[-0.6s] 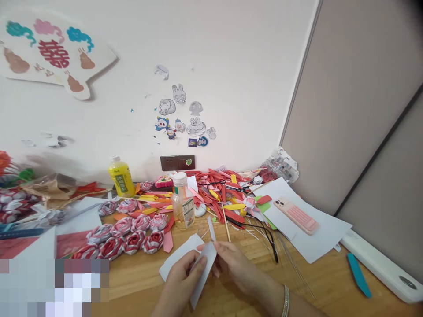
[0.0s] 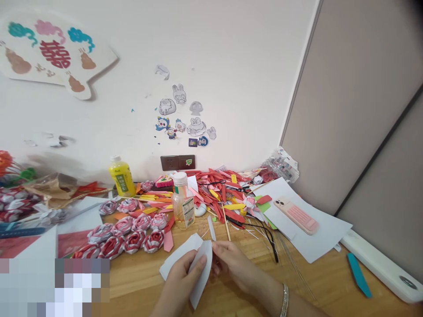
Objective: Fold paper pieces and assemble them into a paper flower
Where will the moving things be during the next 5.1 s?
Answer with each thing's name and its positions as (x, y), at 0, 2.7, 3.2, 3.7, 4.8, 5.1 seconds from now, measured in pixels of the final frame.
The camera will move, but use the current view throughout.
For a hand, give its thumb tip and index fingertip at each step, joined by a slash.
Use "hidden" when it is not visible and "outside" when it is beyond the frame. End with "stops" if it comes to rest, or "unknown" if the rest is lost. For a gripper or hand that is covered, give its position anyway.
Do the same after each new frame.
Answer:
small white paper piece: (203, 272) (253, 208) (203, 245) (191, 250) (199, 253) (197, 254)
right hand: (212, 244)/(211, 263) (258, 199)/(260, 210) (205, 227)/(215, 238) (198, 231)/(191, 239) (196, 231)/(197, 238) (194, 235)/(197, 241)

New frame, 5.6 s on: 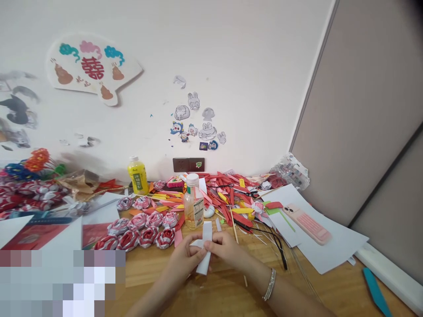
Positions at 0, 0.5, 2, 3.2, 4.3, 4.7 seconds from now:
small white paper piece: (206, 248) (208, 243) (207, 244) (201, 228) (198, 208) (197, 204)
left hand: (212, 246)/(207, 241) (214, 254)/(207, 259) (215, 257)/(206, 263) (204, 236)/(196, 252) (202, 194)/(205, 196) (199, 196)/(204, 197)
right hand: (204, 244)/(207, 255) (206, 238)/(217, 248) (210, 231)/(215, 245) (214, 205)/(217, 220) (199, 189)/(198, 187) (203, 189)/(205, 198)

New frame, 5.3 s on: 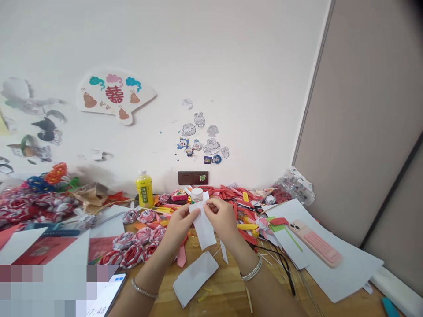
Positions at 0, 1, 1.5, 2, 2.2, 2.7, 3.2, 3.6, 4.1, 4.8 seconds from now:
small white paper piece: (202, 224) (201, 224) (206, 227) (204, 231) (205, 230) (206, 232) (202, 235) (200, 236) (201, 234) (207, 235)
left hand: (203, 209)/(204, 209) (199, 205)/(201, 208) (200, 207)/(203, 207) (199, 209)/(200, 213) (200, 210)/(200, 215) (199, 208)/(202, 215) (202, 210)/(202, 215) (203, 211)/(203, 216) stops
right hand: (207, 206)/(203, 206) (202, 210)/(197, 206) (204, 207)/(204, 209) (201, 212)/(203, 215) (202, 214)/(203, 216) (203, 213)/(206, 215) (202, 214)/(205, 217) (202, 215)/(207, 220) stops

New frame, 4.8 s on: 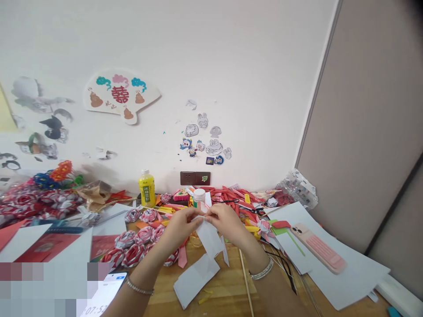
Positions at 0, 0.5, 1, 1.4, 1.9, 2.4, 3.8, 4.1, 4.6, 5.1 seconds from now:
small white paper piece: (209, 236) (205, 199) (207, 197) (206, 195) (209, 194) (210, 195) (210, 197) (207, 198) (196, 218) (203, 223)
left hand: (204, 217)/(205, 219) (195, 203)/(194, 204) (202, 207)/(203, 211) (205, 207)/(206, 209) (209, 210)/(209, 209) (210, 212)/(209, 209) (212, 215)/(209, 208) (210, 213)/(209, 212) (200, 205)/(201, 206) (205, 209)/(205, 214)
right hand: (205, 217)/(207, 222) (203, 214)/(196, 212) (204, 214)/(203, 215) (207, 210)/(207, 213) (210, 211)/(209, 212) (210, 211)/(210, 212) (213, 210)/(211, 194) (213, 211)/(209, 195) (209, 221)/(199, 204) (210, 209)/(208, 211)

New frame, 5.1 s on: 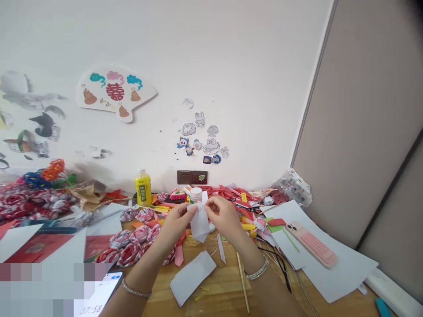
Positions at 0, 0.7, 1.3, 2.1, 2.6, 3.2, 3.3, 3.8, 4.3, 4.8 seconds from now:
small white paper piece: (199, 221) (203, 223) (204, 225) (204, 226) (202, 228) (204, 220) (201, 210) (200, 195) stops

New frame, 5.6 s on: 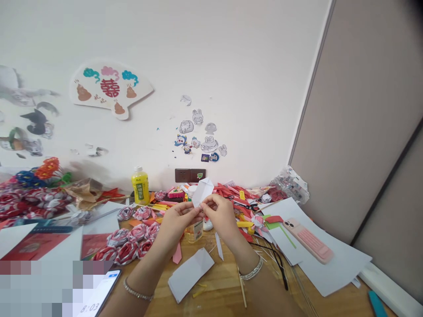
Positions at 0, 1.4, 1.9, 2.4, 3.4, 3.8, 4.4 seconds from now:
small white paper piece: (202, 193) (201, 202) (194, 199) (193, 197) (195, 201) stops
left hand: (205, 207)/(204, 205) (191, 206)/(194, 201) (183, 200)/(183, 198) (182, 200)/(184, 198) (184, 200)/(185, 198) (185, 201)/(187, 200) (185, 201)/(186, 204)
right hand: (203, 205)/(201, 207) (214, 196)/(213, 198) (211, 195)/(208, 205) (209, 196)/(205, 203) (210, 200)/(204, 194) stops

